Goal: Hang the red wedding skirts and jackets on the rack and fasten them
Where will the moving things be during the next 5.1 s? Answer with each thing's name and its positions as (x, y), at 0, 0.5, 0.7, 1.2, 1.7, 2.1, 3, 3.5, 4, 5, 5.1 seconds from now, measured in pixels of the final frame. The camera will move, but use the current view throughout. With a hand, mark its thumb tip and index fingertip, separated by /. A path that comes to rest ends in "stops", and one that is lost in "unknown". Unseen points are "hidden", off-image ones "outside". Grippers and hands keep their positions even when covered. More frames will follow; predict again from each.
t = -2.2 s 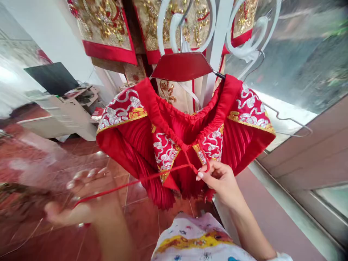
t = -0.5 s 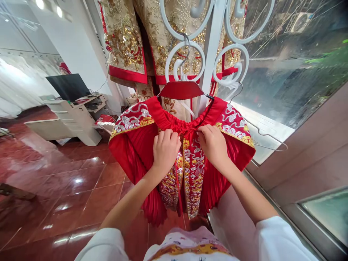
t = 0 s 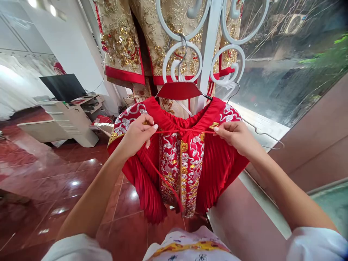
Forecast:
red pleated embroidered skirt: (182, 158) (179, 160) (178, 161) (179, 159) (179, 157) (179, 159) (179, 157) (176, 150) (176, 155) (177, 161) (177, 161)
left hand: (160, 128)/(154, 126) (157, 114)/(158, 115) (185, 120)/(182, 122) (186, 127)/(185, 129) (170, 127)/(168, 130) (170, 125)/(166, 125) (157, 108)/(163, 108) (136, 96)/(139, 95) (144, 96)/(146, 102) (142, 110)/(141, 99) (142, 111)/(141, 96)
right hand: (211, 129)/(221, 139) (197, 133)/(192, 137) (189, 120)/(184, 124) (188, 122)/(184, 128) (205, 125)/(208, 130) (203, 124)/(209, 122) (213, 105)/(214, 107) (228, 93)/(224, 104) (218, 97)/(211, 102) (228, 98)/(226, 114) (229, 98)/(227, 106)

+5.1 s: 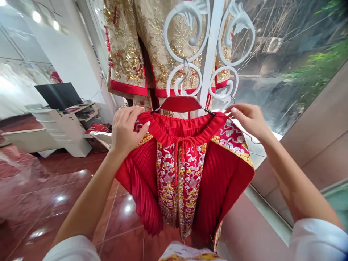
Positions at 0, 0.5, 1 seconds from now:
left hand: (146, 122)/(145, 108) (178, 148)/(173, 149) (175, 147)/(172, 150)
right hand: (228, 110)/(225, 117) (191, 145)/(195, 147) (202, 143)/(200, 146)

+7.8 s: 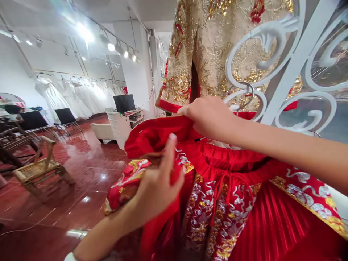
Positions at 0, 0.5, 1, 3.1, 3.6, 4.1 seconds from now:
red jacket with gold and silver embroidery: (150, 163) (150, 174) (135, 165) (170, 157) (195, 135) (220, 179)
left hand: (179, 169)/(174, 141) (177, 118)/(177, 116) (183, 115)/(185, 114) (199, 126)/(204, 120) (166, 107)/(166, 104) (333, 230)/(320, 195)
right hand: (188, 115)/(186, 117) (230, 113)/(220, 110) (256, 132)/(275, 149) (320, 143)/(313, 154) unknown

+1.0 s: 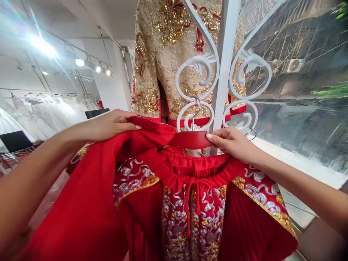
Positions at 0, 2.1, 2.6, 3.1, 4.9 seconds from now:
red jacket with gold and silver embroidery: (95, 185) (137, 169) (162, 144) (182, 181) (222, 225)
left hand: (145, 128)/(151, 126) (164, 136)/(171, 130) (128, 123)/(131, 119) (253, 202)/(247, 178) (191, 206)/(204, 199)
right hand: (204, 136)/(221, 147) (244, 138)/(245, 147) unknown

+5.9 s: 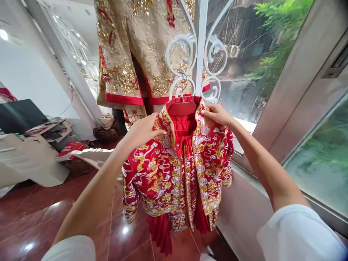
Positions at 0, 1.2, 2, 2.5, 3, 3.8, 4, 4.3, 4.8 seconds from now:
red jacket with gold and silver embroidery: (179, 163) (188, 165) (189, 164) (184, 160) (181, 153) (179, 154) (177, 155) stops
left hand: (163, 130)/(159, 120) (189, 147)/(188, 148) (138, 137)/(141, 138) (182, 179)/(179, 180) (187, 174)/(188, 171) (192, 217)/(192, 219) (200, 222)/(197, 220) (203, 225)/(199, 220) (205, 226)/(203, 230)
right hand: (199, 113)/(203, 116) (194, 145)/(198, 151) (238, 129)/(238, 139) (192, 169)/(198, 170) (189, 167)/(188, 168) (204, 214)/(204, 212) (207, 217)/(207, 214) (211, 223)/(211, 217) (213, 228)/(211, 219)

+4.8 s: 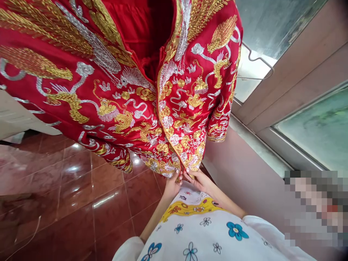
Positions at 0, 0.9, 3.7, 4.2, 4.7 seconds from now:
red jacket with gold and silver embroidery: (152, 102) (153, 101) (163, 104) (162, 107) (151, 101)
left hand: (180, 170)/(179, 171) (182, 169)/(181, 163) (174, 158)/(172, 154) (173, 157)/(171, 154) (157, 160)/(160, 153)
right hand: (187, 171)/(188, 164) (186, 174)/(187, 169) (171, 148)/(172, 153) (162, 106)/(161, 107) outside

